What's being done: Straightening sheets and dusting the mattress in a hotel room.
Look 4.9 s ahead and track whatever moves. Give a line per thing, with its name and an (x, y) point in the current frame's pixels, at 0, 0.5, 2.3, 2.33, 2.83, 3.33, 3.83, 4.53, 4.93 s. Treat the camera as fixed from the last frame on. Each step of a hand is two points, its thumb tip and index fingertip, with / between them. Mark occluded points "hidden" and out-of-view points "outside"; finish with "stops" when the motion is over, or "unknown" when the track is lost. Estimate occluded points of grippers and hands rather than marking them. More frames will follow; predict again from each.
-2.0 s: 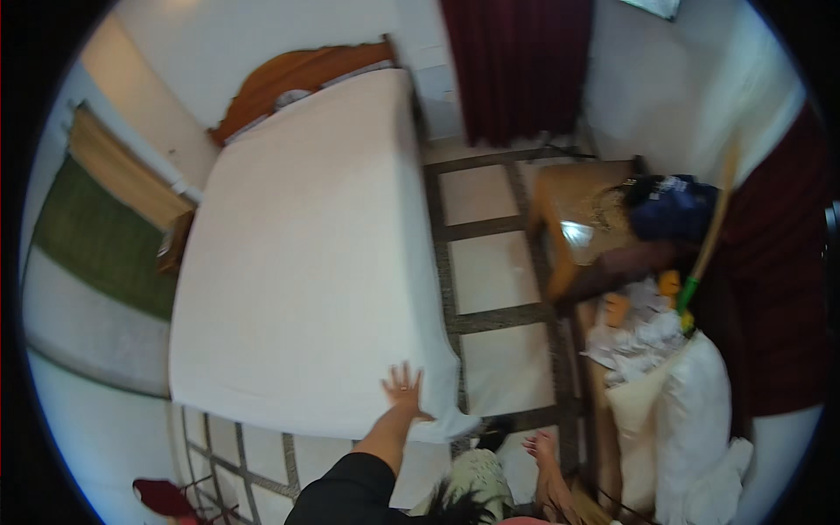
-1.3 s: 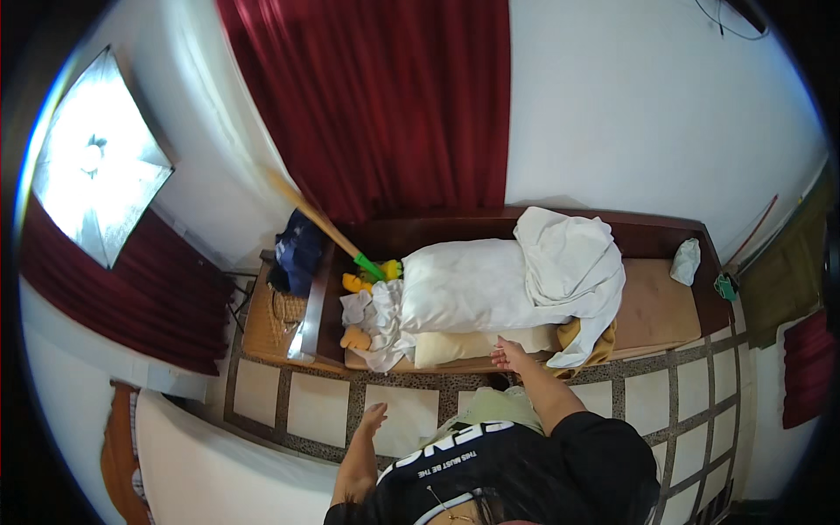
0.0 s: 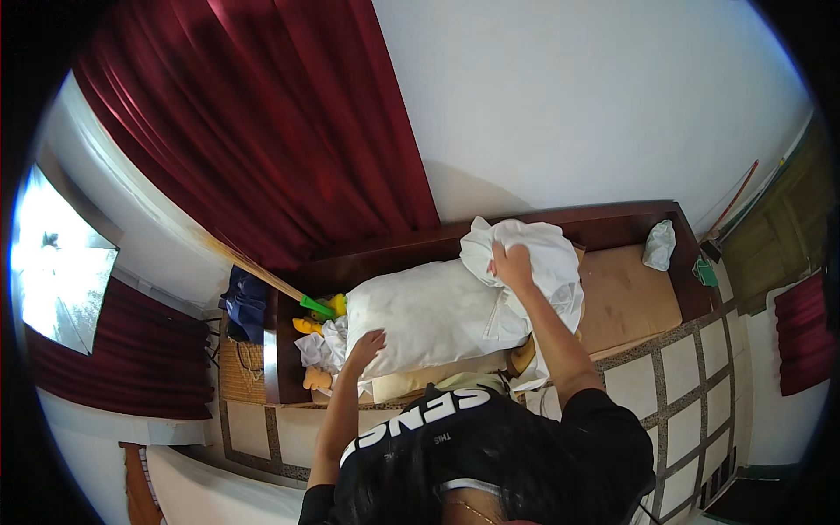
loose white top sheet: (538, 276) (456, 314) (302, 281) (302, 281) (302, 281) hidden hidden hidden hidden
stick broom with green handle: (269, 277) (269, 277) (257, 269) (252, 272) (227, 462) outside outside outside outside
left hand: (385, 337)/(384, 331) (379, 323)/(378, 319) (279, 409)/(285, 410) (280, 408)/(286, 409) (236, 439)/(242, 433) outside/(300, 521) outside outside outside
right hand: (493, 244)/(497, 273) (359, 313)/(366, 335) (287, 290)/(293, 288) (282, 293)/(290, 291) (263, 420)/(252, 421) (274, 480)/(269, 485) outside outside outside

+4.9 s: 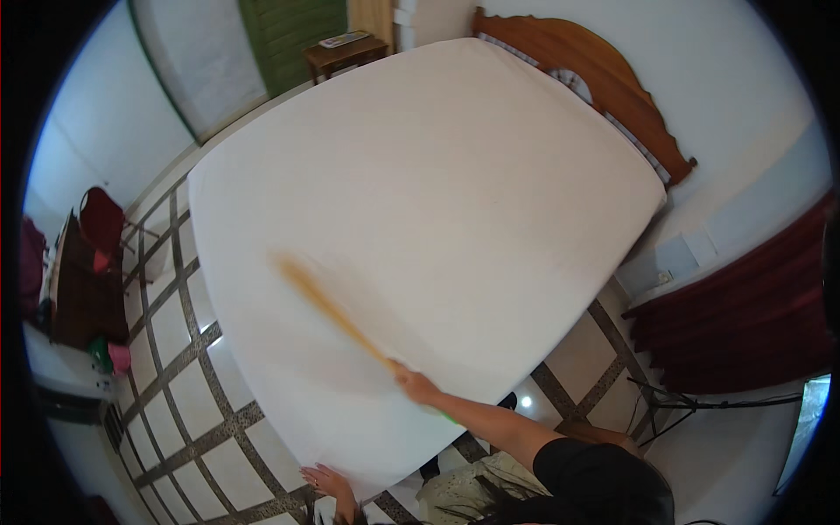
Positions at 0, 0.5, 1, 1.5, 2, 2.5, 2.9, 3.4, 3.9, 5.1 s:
stick broom with green handle: (361, 339) (563, 284) (645, 256) (613, 191) (606, 160) (626, 148) (626, 163) (629, 161) (584, 122) (641, 205)
left hand: (319, 468)/(305, 471) (455, 350)/(431, 343) unknown
right hand: (397, 378)/(394, 358) (561, 332)/(562, 325) (634, 276)/(631, 276) (629, 219)/(628, 210) (631, 183)/(628, 172) (641, 172)/(640, 161) (648, 186)/(646, 175) (649, 187)/(648, 175) (605, 144)/(602, 137) (639, 226)/(639, 222)

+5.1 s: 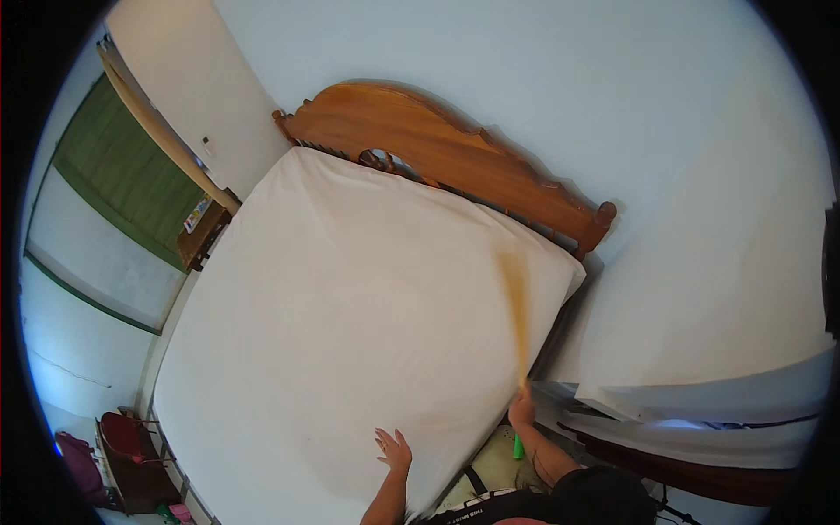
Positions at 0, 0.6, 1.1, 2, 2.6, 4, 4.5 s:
stick broom with green handle: (521, 348) (479, 355) (401, 340) (354, 499) outside outside hidden
right hand: (512, 393)/(518, 379) (477, 405)/(482, 391) (440, 370)/(434, 355) (391, 493)/(379, 485) outside outside outside

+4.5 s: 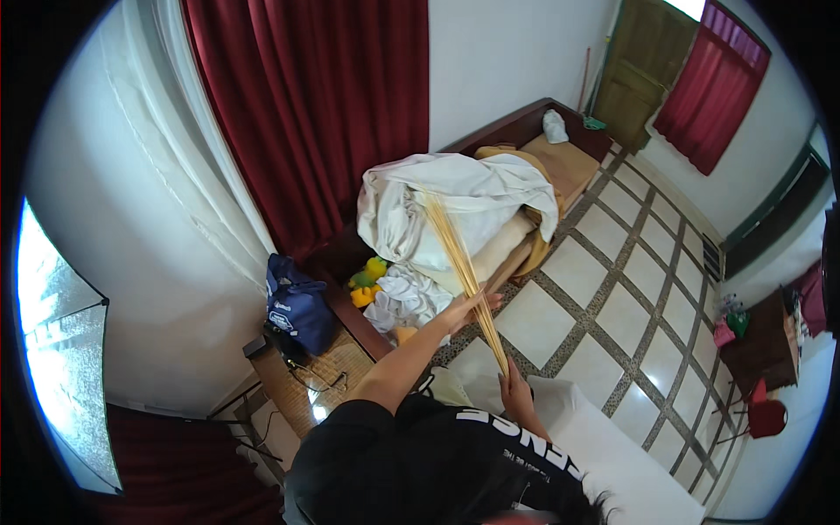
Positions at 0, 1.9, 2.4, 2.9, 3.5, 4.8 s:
loose white top sheet: (446, 197) (454, 191) (465, 186) (524, 183) (722, 445) (620, 471)
stick broom with green handle: (486, 322) (334, 255) (334, 255) (334, 255) hidden hidden
left hand: (482, 293)/(488, 290) (388, 248)/(394, 253) (414, 218)/(409, 211) (553, 139)/(556, 139) unknown
right hand: (502, 378)/(513, 357) (565, 391)/(567, 391) (548, 413)/(547, 414) (566, 424)/(564, 422) (654, 499)/(674, 518) (529, 496)/(544, 496)

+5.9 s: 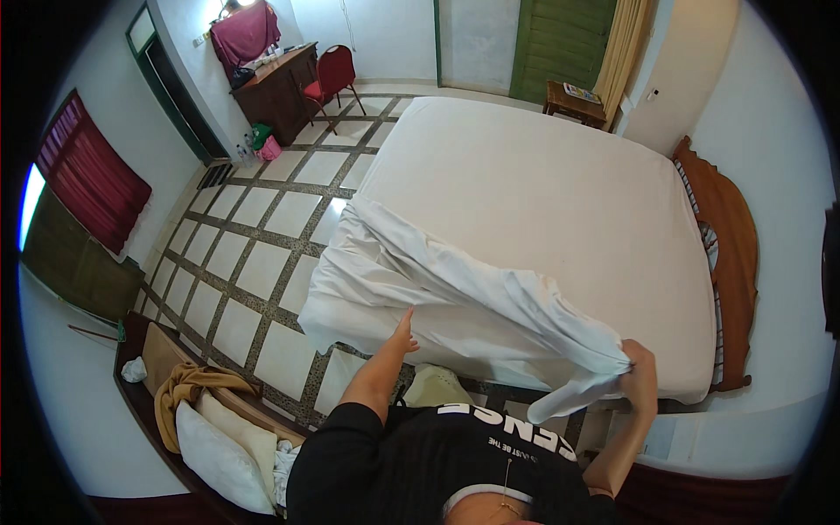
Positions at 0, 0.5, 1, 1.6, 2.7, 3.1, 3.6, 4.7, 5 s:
loose white top sheet: (453, 302) (504, 269) (580, 217) (588, 230) (570, 262) (558, 274) (567, 269) (547, 265) (543, 254)
left hand: (411, 307)/(406, 327) (382, 288)/(406, 265) (410, 171)/(423, 168) (484, 195)/(490, 198) (519, 246)/(527, 245) (503, 273)/(510, 275) (514, 269)/(516, 270) (462, 250)/(438, 264) (509, 262)/(491, 262)
right hand: (624, 367)/(618, 349) (716, 311)/(715, 290) (731, 246)/(728, 231) (701, 301)/(706, 290) (623, 298)/(607, 280) (596, 307)/(585, 300) (611, 298)/(594, 292) (629, 243)/(635, 252) (548, 289)/(560, 287)

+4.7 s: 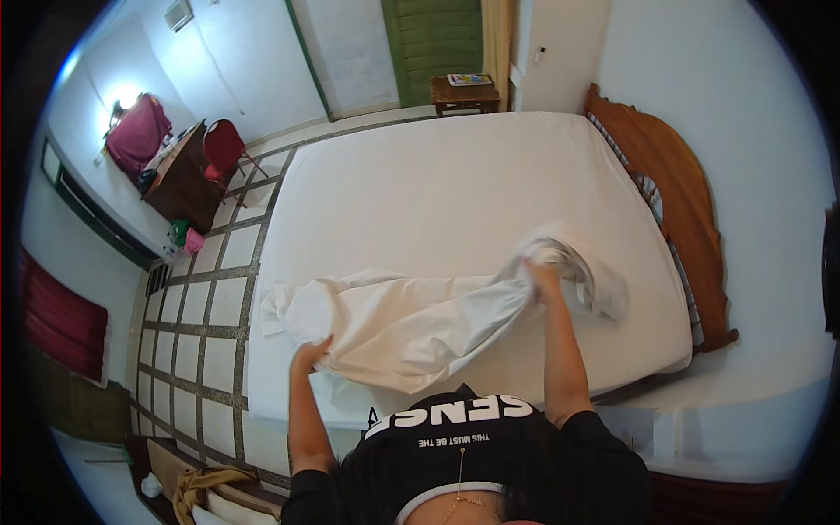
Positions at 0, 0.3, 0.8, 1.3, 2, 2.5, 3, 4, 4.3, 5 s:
loose white top sheet: (427, 322) (423, 308) (416, 300) (420, 305) (408, 318) (391, 328) (382, 330) (377, 348) (463, 416) (382, 452)
left hand: (333, 336)/(324, 350) (382, 334)/(373, 332) (431, 325)/(440, 346) (436, 339)/(445, 338) (333, 321)/(358, 320) (354, 400)/(342, 390) (345, 369)/(317, 369) (401, 392)/(403, 385) (441, 454)/(455, 437) (212, 359)/(212, 344)
right hand: (524, 259)/(542, 260) (434, 348)/(457, 333) (427, 347)/(437, 318) (476, 312)/(461, 325) (493, 271)/(477, 279) (477, 281)/(477, 276) (470, 286)/(491, 289) (462, 347)/(450, 339) (591, 413)/(562, 377) (607, 448)/(609, 410)

